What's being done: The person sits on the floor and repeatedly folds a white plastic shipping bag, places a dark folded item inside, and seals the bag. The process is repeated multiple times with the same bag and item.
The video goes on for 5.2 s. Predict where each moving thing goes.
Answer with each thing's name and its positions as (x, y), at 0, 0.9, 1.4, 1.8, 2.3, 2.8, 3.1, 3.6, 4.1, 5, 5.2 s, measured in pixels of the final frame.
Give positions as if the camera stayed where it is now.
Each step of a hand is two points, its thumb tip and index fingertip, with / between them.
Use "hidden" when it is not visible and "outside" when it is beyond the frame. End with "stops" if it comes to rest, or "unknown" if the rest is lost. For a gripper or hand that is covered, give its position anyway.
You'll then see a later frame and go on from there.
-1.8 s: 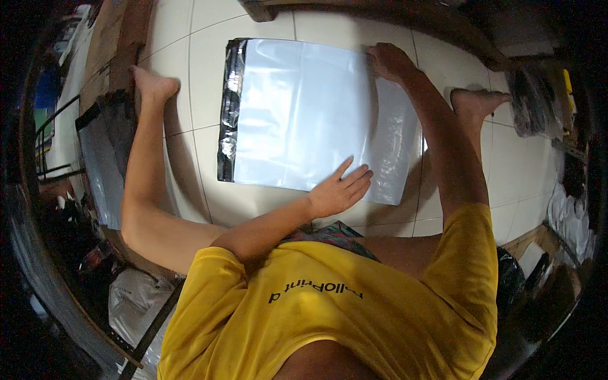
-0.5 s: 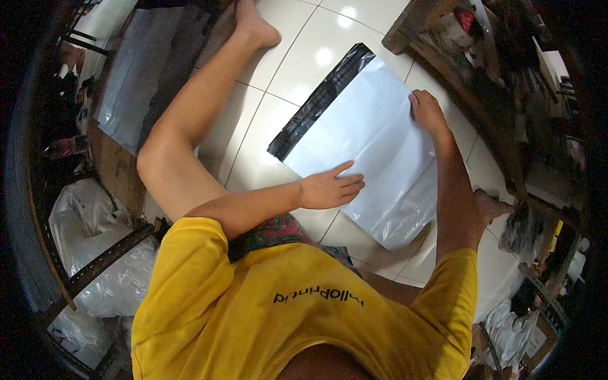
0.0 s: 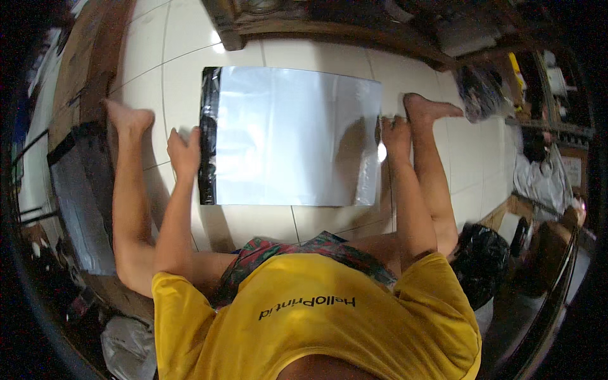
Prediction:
left hand: (194, 129)/(175, 130) (215, 128)/(197, 121) (362, 187)/(374, 168) (376, 136)/(380, 111) (377, 130)/(379, 103) (296, 169)/(280, 141) (269, 164)/(252, 139) (270, 160)/(255, 137) (316, 108)/(295, 80) (348, 135)/(335, 108) (282, 116)/(259, 93)
right hand: (382, 118)/(392, 116) (337, 178)/(358, 154) (335, 182)/(353, 157) (332, 186)/(350, 162) (335, 184)/(351, 158) (340, 180)/(354, 156) (348, 175)/(358, 153) (340, 110)/(356, 86) (340, 114)/(354, 87) (340, 132)/(348, 104) (342, 130)/(350, 104)

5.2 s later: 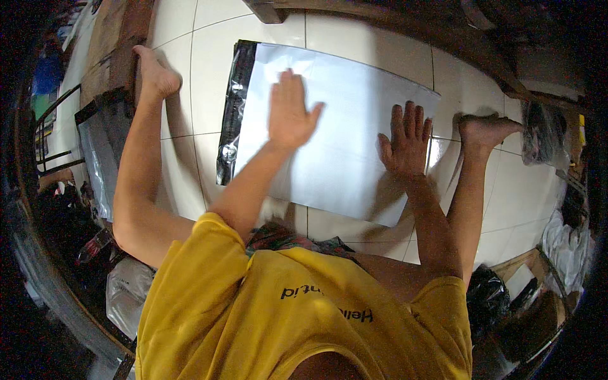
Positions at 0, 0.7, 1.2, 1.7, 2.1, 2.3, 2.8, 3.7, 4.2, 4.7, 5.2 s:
left hand: (319, 104)/(296, 74) (320, 73)/(310, 61) (382, 133)/(377, 111) (346, 114)/(345, 102) (281, 122)/(271, 102) (278, 122)/(267, 104) (377, 177)/(373, 160) (252, 107)/(235, 100) (247, 103)/(248, 103) (255, 116)/(254, 113) (259, 122)/(261, 123)
right hand: (383, 134)/(400, 107) (382, 138)/(398, 111) (384, 138)/(400, 112) (383, 131)/(398, 104) (382, 133)/(398, 106) (383, 132)/(400, 105) (365, 183)/(385, 154) (413, 149)/(425, 150) (410, 152)/(411, 145) (323, 147)/(351, 125) (410, 160)/(419, 155)

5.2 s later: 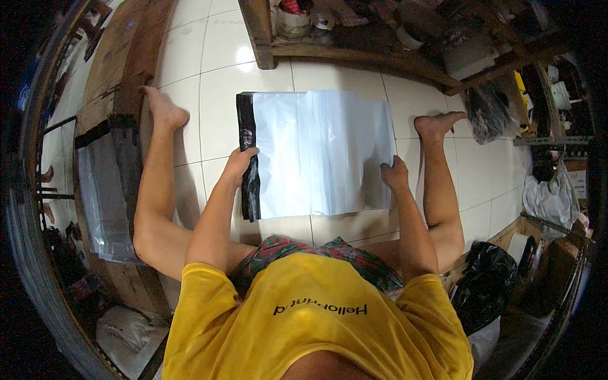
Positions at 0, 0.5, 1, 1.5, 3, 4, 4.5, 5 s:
stack of white plastic mailer bags with black flaps: (314, 154) (301, 154) (301, 153) (289, 161) (311, 124) (314, 130) (323, 114) (319, 138)
left hand: (257, 150)/(257, 153) (256, 150)/(256, 153) (258, 152)/(258, 153) (265, 154)/(274, 160) (303, 168)/(267, 134) (313, 179)/(275, 134) (319, 172)/(304, 141) (308, 178)/(284, 137)
right hand: (382, 165)/(388, 160) (354, 163)/(366, 149) (350, 157)/(357, 151) (293, 178)/(306, 159) (328, 135)/(320, 117) (253, 105)/(271, 18) (212, 194)/(183, 97) (243, 107)/(250, 31)

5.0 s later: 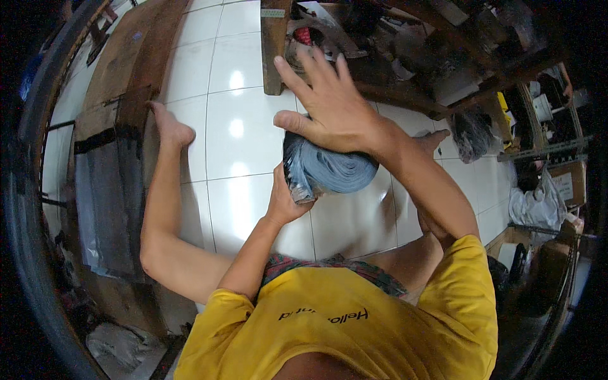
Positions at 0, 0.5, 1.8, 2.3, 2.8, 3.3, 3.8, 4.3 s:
stack of white plastic mailer bags with black flaps: (329, 160) (329, 146) (306, 167) (302, 172) (309, 171) stops
left hand: (311, 199)/(290, 160) (299, 193)/(283, 164) (285, 173)/(281, 173) (277, 181)/(273, 175) (273, 180)/(268, 175) stops
right hand: (275, 127)/(283, 59) (264, 165)/(263, 88) (322, 158)/(338, 147) (313, 186)/(309, 182) (321, 174)/(328, 147) (331, 177)/(329, 161) (339, 176)/(358, 142) (346, 171)/(358, 141)

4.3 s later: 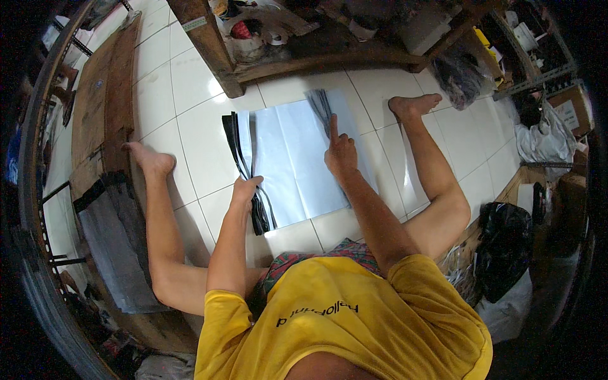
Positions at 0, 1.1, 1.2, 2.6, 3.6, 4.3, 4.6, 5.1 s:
stack of white plastic mailer bags with black flaps: (297, 160) (292, 168) (293, 169) (296, 167) (292, 169) (289, 172) stops
left hand: (261, 179)/(257, 173) (238, 185)/(213, 181) (241, 187)/(212, 182) (229, 184)/(222, 184) (233, 187)/(223, 181) (225, 190)/(217, 185) (224, 189)/(215, 186) (214, 182)/(198, 175)
right hand: (333, 150)/(337, 117) (349, 144)/(360, 141) (348, 143)/(359, 142) (358, 141)/(362, 138) (356, 140)/(358, 134) (320, 178)/(330, 147) unknown

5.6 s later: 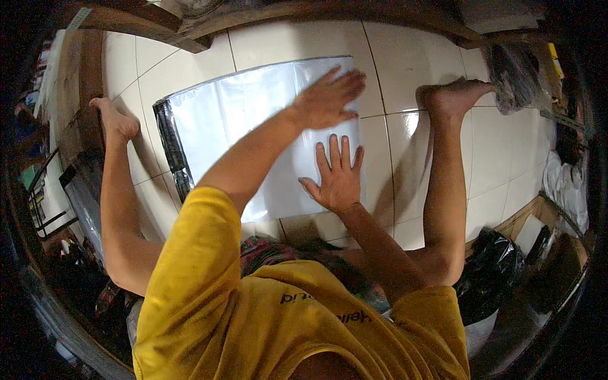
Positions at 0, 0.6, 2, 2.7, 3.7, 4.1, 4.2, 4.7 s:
left hand: (356, 114)/(361, 84) (325, 178)/(312, 144) (243, 121)/(220, 93) (271, 225)/(274, 193) (260, 214)/(257, 189) (304, 218)/(305, 196) (334, 204)/(335, 190) (320, 202)/(321, 194)
right hand: (303, 180)/(320, 145) (314, 169)/(323, 138) (304, 86)/(314, 53) (231, 70)/(235, 66) (250, 67)/(249, 67) (286, 54)/(294, 49) (310, 55)/(318, 49) (303, 56)/(308, 45)

